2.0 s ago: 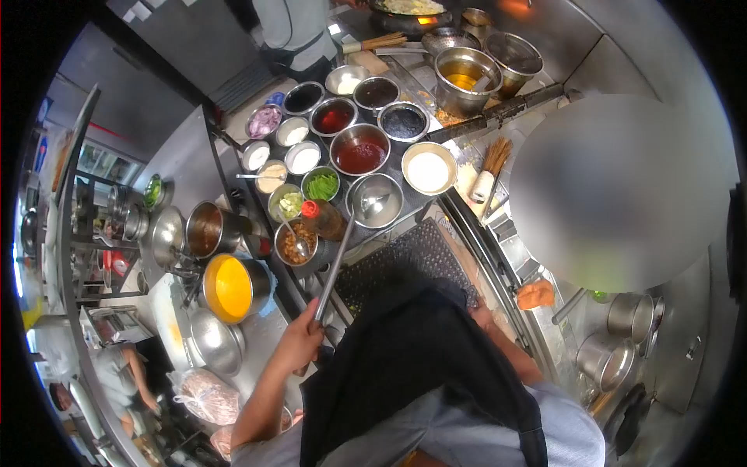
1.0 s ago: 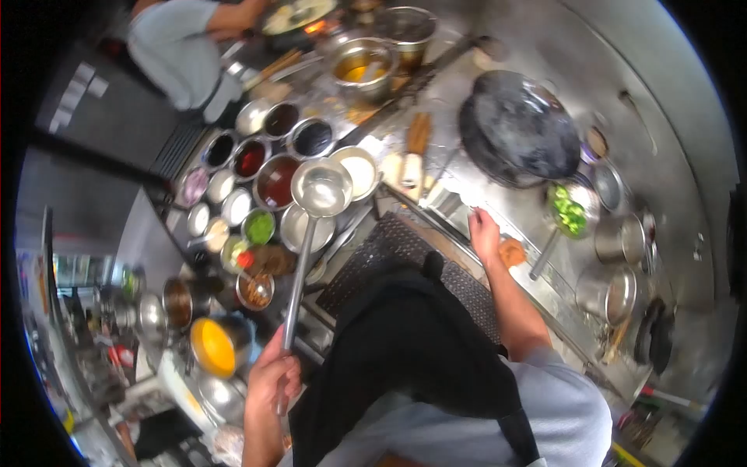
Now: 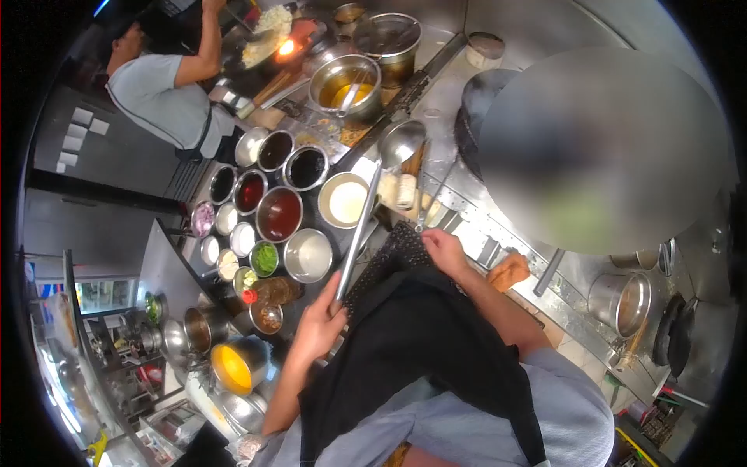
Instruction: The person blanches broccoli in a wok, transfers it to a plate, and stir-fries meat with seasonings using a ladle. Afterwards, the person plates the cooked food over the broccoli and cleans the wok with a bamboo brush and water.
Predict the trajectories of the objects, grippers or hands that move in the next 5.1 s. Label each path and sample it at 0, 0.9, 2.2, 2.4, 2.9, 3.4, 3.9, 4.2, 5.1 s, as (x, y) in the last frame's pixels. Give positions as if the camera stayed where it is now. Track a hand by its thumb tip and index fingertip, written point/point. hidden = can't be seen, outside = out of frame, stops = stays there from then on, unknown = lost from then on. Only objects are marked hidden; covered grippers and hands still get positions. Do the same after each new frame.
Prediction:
long steel ladle: (371, 201) (316, 244) (313, 248) (311, 246) (339, 209) (491, 147) (503, 139) (500, 139) (503, 131)
perforated steel strainer: (575, 222) (575, 222) (575, 222) (575, 222) (575, 222) (589, 213) (628, 218) (606, 159) (594, 213)
broccoli florets: (574, 222) (574, 222) (574, 222) (574, 222) (574, 222) (583, 217) (621, 224) (601, 168) (535, 139)
left hand: (344, 311)/(336, 273) (302, 318)/(297, 287) (291, 319)/(292, 291) (293, 320)/(293, 292) (296, 298)/(302, 264) (455, 183)/(462, 156) (461, 179)/(466, 154) (462, 171)/(467, 149) (448, 143)/(468, 131)
right hand: (425, 235)/(425, 231) (363, 215)/(359, 216) (363, 212)/(361, 217) (364, 213)/(362, 218) (491, 253)/(485, 251) (546, 261)/(543, 261) (567, 281)/(568, 280) (555, 229)/(561, 227) (554, 265)/(554, 265)

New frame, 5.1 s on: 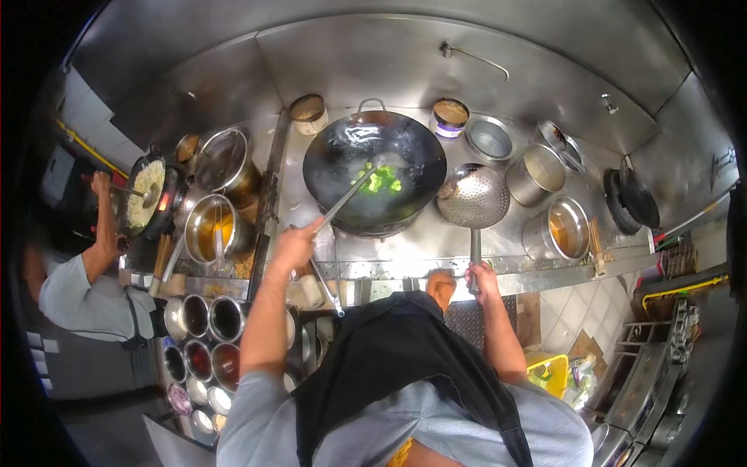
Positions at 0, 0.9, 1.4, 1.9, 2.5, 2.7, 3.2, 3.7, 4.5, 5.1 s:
long steel ladle: (348, 195) (318, 207) (327, 213) (336, 241) (343, 234) (340, 234) (351, 219) (330, 203) (345, 216) (348, 222)
black wok: (375, 169) (375, 169) (375, 169) (376, 177) (374, 181) (377, 180) (379, 198) (375, 169) (374, 193) (379, 196)
broccoli florets: (379, 180) (376, 182) (376, 182) (373, 185) (380, 185) (381, 182) (376, 158) (379, 172) (376, 154) (384, 155)
orange cloth: (440, 286) (433, 285) (396, 252) (388, 243) (390, 248) (390, 251) (396, 287) (388, 236) (393, 282) (400, 284)
left hand: (310, 239)/(321, 216) (312, 285)/(300, 258) (314, 291)/(304, 263) (291, 299)/(298, 267) (303, 305)/(303, 272) (302, 310)/(300, 277) (319, 290)/(319, 260) (321, 267)/(308, 240) (315, 286)/(313, 253) (326, 295)/(325, 265)
right hand: (469, 262)/(470, 261) (445, 278)/(433, 273) (407, 229)/(389, 238) (389, 226)/(381, 225) (392, 233)/(385, 233) (390, 237)/(385, 234) (397, 274)/(387, 270) (389, 219)/(382, 221) (395, 273)/(385, 268) (402, 274)/(389, 270)

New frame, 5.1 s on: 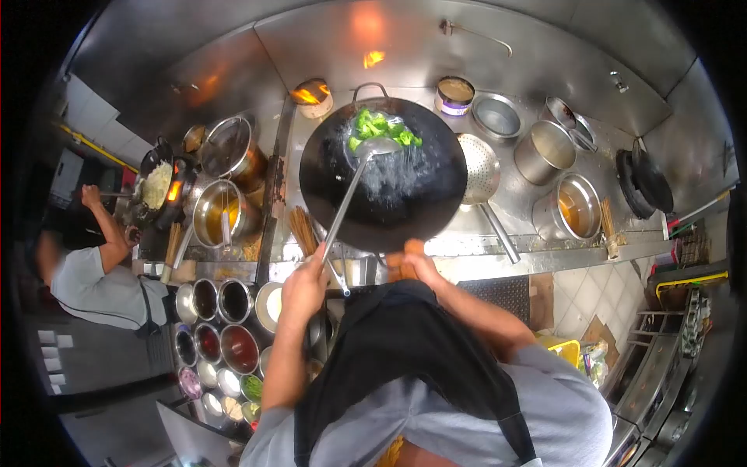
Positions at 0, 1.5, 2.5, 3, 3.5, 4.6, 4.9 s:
long steel ladle: (347, 198) (349, 198) (353, 210) (350, 216) (325, 207) (372, 196) (320, 212)
black wok: (383, 174) (381, 165) (381, 159) (381, 159) (388, 165) (388, 160) (383, 170)
broccoli florets: (382, 131) (375, 135) (385, 156) (385, 160) (397, 166) (397, 146) (350, 161)
orange cloth: (404, 262) (400, 253) (396, 227) (396, 222) (407, 235) (414, 230) (418, 249)
left hand: (326, 271)/(324, 241) (328, 268)/(325, 240) (326, 285)/(325, 254) (315, 292)/(315, 259) (288, 287)/(284, 256) (346, 246)/(352, 234) (291, 259)/(301, 242)
right hand: (404, 251)/(392, 247) (401, 239)/(391, 237) (396, 215)/(389, 215) (395, 208)/(388, 210) (407, 220)/(399, 220) (413, 214)/(407, 216) (419, 232)/(412, 228)

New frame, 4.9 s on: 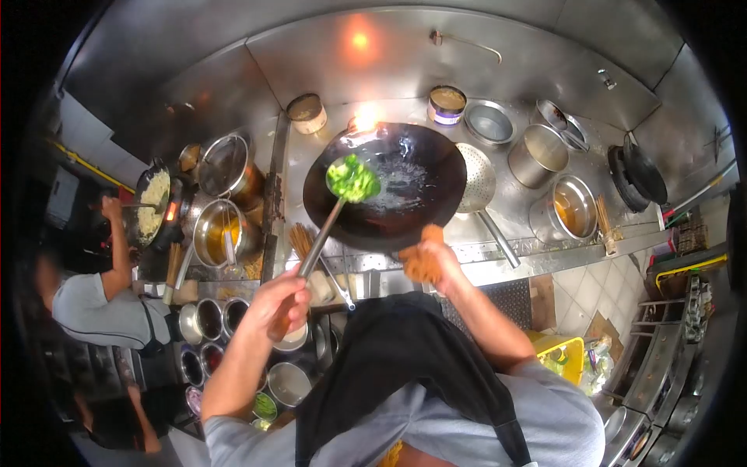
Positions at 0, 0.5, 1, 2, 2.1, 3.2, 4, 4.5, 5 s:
long steel ladle: (326, 230) (392, 233) (407, 322) outside outside (487, 138) (501, 144) (439, 207) (552, 198)
black wok: (384, 186) (393, 202) (400, 184) (392, 175) (392, 176) (384, 162) stops
broccoli florets: (353, 179) (417, 172) (380, 286) outside outside hidden hidden hidden hidden
orange cloth: (421, 260) (430, 291) (466, 240) (440, 220) (441, 220) (532, 291) (552, 297) (547, 291) (550, 298)
left hand: (300, 278)/(308, 261) (364, 284)/(372, 267) (428, 369)/(414, 340) outside outside (482, 186)/(471, 162) (480, 172)/(484, 168) (423, 262)/(403, 240) (516, 247)/(527, 219)
right hand: (422, 244)/(415, 240) (430, 274)/(427, 268) (458, 228)/(454, 223) (435, 205)/(428, 212) (436, 205)/(429, 212) (537, 273)/(530, 270) (560, 281)/(553, 279) (551, 276)/(544, 273) (549, 287)/(545, 283)

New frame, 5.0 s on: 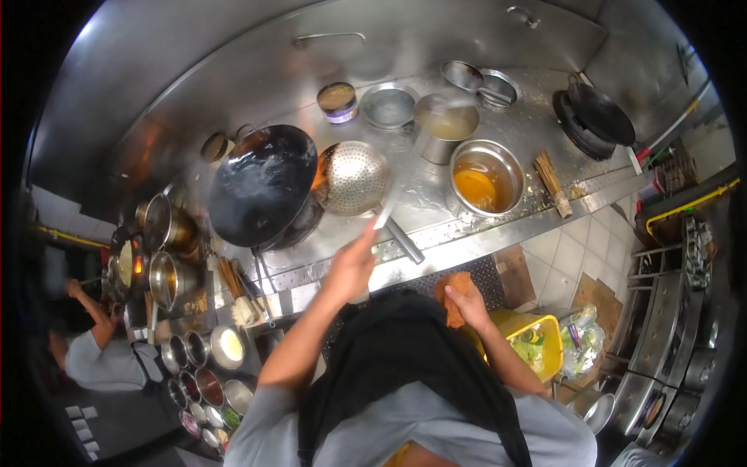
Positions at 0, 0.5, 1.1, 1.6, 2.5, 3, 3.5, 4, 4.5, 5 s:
long steel ladle: (402, 184) (462, 195) stops
black wok: (264, 186) (264, 186) (255, 190) (260, 189) (238, 207) (244, 214) (261, 189) (258, 191) (263, 191) (258, 195)
orange cloth: (455, 297) (395, 284) (272, 250) (273, 252) (249, 288) (256, 276) (266, 253) (261, 255) (267, 256) (283, 258)
bamboo wok brush: (236, 288) (236, 288) (202, 240) (273, 186) (179, 187) (186, 266) (179, 145) (195, 155) (247, 207) (183, 208)
left hand: (372, 252)/(374, 219) (327, 266)/(328, 256) (203, 279)/(187, 259) (258, 214)/(261, 203) (149, 228)/(155, 199) (192, 294)/(178, 284) (190, 161)/(176, 157) (194, 177)/(187, 160) (231, 232)/(237, 213) (195, 230)/(180, 219)
right hand: (448, 285)/(448, 278) (388, 280)/(394, 271) (268, 239)/(269, 237) (272, 239)/(274, 235) (252, 268)/(242, 264) (251, 260)/(252, 260) (263, 240)/(265, 239) (258, 242)/(261, 241) (262, 242)/(265, 242) (272, 247)/(285, 242)

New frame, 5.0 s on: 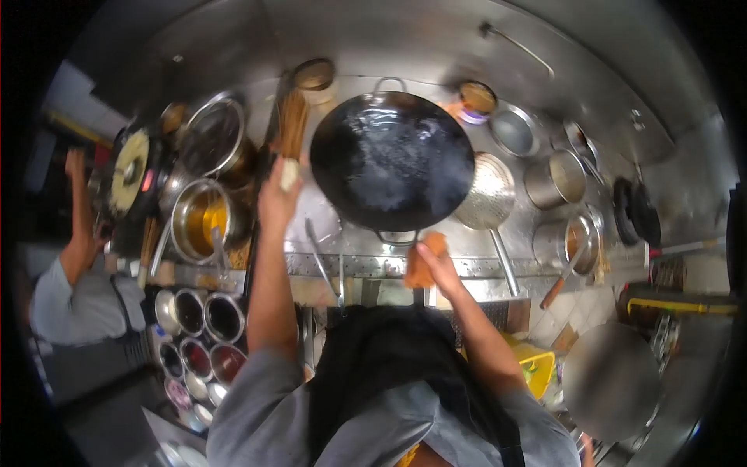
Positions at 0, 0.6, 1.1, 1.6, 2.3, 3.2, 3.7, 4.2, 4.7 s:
orange cloth: (425, 259) (440, 313) stops
bamboo wok brush: (291, 140) (302, 268) stops
metal spoon: hidden hidden (284, 463) (278, 444) outside hidden hidden hidden outside
left hand: (301, 178)/(280, 154) (341, 365)/(335, 357) outside outside outside outside outside outside (331, 461)/(332, 453)
right hand: (420, 245)/(423, 239) (438, 286)/(435, 277) (343, 418)/(338, 416) (299, 445)/(287, 438) outside (257, 419)/(253, 418) (248, 426)/(249, 424) outside (344, 444)/(349, 437)

